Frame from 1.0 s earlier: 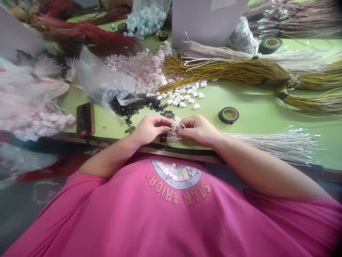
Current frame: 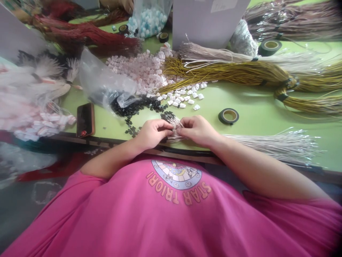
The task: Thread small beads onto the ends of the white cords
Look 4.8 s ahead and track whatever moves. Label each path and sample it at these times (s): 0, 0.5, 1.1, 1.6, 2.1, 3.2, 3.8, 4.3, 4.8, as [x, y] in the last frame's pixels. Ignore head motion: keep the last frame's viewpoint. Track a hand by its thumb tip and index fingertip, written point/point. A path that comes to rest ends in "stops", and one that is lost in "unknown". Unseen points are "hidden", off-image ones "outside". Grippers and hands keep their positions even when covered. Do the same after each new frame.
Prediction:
left hand: [173, 132]/[173, 129] [174, 133]/[173, 129] [174, 133]/[175, 132] [167, 134]/[169, 133] [156, 112]/[158, 112] [175, 133]/[174, 129] [174, 133]/[174, 129] [171, 132]/[175, 131] [176, 134]/[176, 131]

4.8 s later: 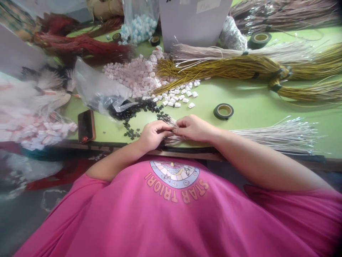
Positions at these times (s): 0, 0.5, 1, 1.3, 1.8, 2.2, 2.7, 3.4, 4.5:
left hand: [172, 133]/[173, 130] [170, 138]/[171, 135] [139, 127]/[142, 126] [140, 128]/[143, 127] [171, 133]/[171, 127] [171, 133]/[172, 129] [173, 135]/[175, 133] [131, 126]/[133, 124] [166, 128]/[168, 127]

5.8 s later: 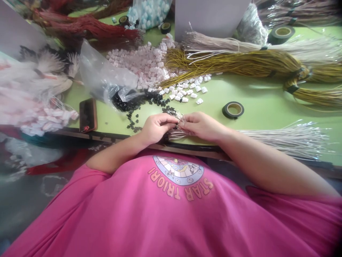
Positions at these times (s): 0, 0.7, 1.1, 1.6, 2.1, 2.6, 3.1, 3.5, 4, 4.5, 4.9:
left hand: [176, 124]/[178, 122] [138, 115]/[138, 113] [163, 120]/[167, 119] [175, 120]/[176, 120] [179, 126]/[179, 121] [177, 128]/[177, 124] [178, 128]/[179, 124] [177, 129]/[180, 126] [151, 122]/[155, 116] [139, 121]/[142, 123] [171, 127]/[172, 126]
right hand: [180, 125]/[186, 131] [184, 127]/[183, 127] [184, 127]/[185, 131] [183, 127]/[183, 131] [180, 126]/[183, 132] [182, 125]/[185, 132] [181, 126]/[185, 132] [181, 128]/[184, 133] [183, 128]/[179, 127] [180, 129]/[181, 130] [179, 129]/[179, 131]

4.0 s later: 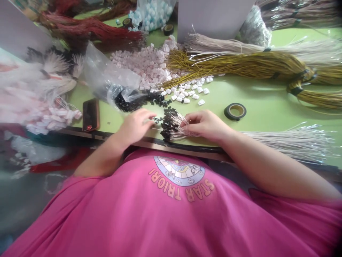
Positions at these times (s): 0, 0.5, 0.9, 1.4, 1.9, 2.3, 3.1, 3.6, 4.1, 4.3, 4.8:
left hand: [153, 122]/[157, 117] [141, 122]/[144, 123] [172, 128]/[173, 126] [178, 130]/[177, 125] [180, 129]/[180, 127] [177, 131]/[179, 129] [139, 122]/[141, 120] [148, 116]/[149, 116] [176, 128]/[175, 123] [177, 128]/[175, 123] [179, 130]/[179, 126]
right hand: [184, 129]/[181, 128] [182, 130]/[182, 131] [181, 130]/[180, 132] [182, 131]/[181, 133] [183, 131]/[186, 134] [183, 130]/[183, 131] [183, 131]/[180, 131] [182, 129]/[182, 132] [183, 126]/[184, 133] [183, 126]/[184, 132] [179, 128]/[180, 133]

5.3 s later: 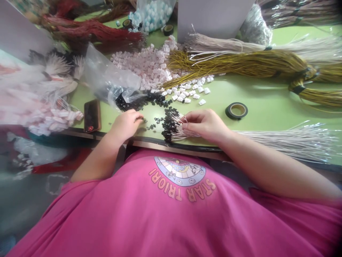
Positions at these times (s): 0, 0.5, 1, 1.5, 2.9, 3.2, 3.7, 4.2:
left hand: [142, 119]/[144, 118] [157, 121]/[156, 117] [177, 126]/[177, 122] [178, 127]/[180, 123] [143, 117]/[146, 117] [143, 120]/[146, 118] [163, 121]/[165, 122] [178, 128]/[176, 124]
right hand: [183, 127]/[180, 124] [183, 127]/[183, 129] [184, 124]/[182, 129] [181, 125]/[181, 130] [188, 121]/[186, 123] [188, 128]/[184, 124] [182, 132]/[182, 132] [185, 131]/[183, 134]

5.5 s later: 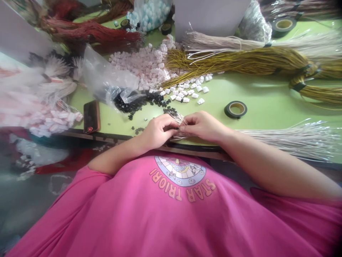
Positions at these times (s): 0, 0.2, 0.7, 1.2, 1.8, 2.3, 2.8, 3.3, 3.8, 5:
bundle of white cords with black bead tips: [258, 137] [259, 136] [258, 137] [259, 138] [259, 138] [257, 137] [257, 137] [258, 137] [259, 138] [220, 135]
left hand: [178, 131]/[180, 129] [155, 121]/[159, 115] [153, 120]/[155, 116] [172, 121]/[174, 117] [176, 125]/[177, 121] [155, 120]/[157, 114] [140, 120]/[142, 118] [153, 117]/[154, 118] [177, 123]/[178, 117] [154, 119]/[157, 110]
right hand: [181, 129]/[182, 132] [184, 127]/[181, 126] [183, 127]/[183, 130] [182, 124]/[181, 130] [183, 124]/[181, 131] [183, 121]/[180, 122] [183, 126]/[182, 125] [184, 123]/[182, 127] [184, 125]/[182, 128] [213, 134]/[215, 126]

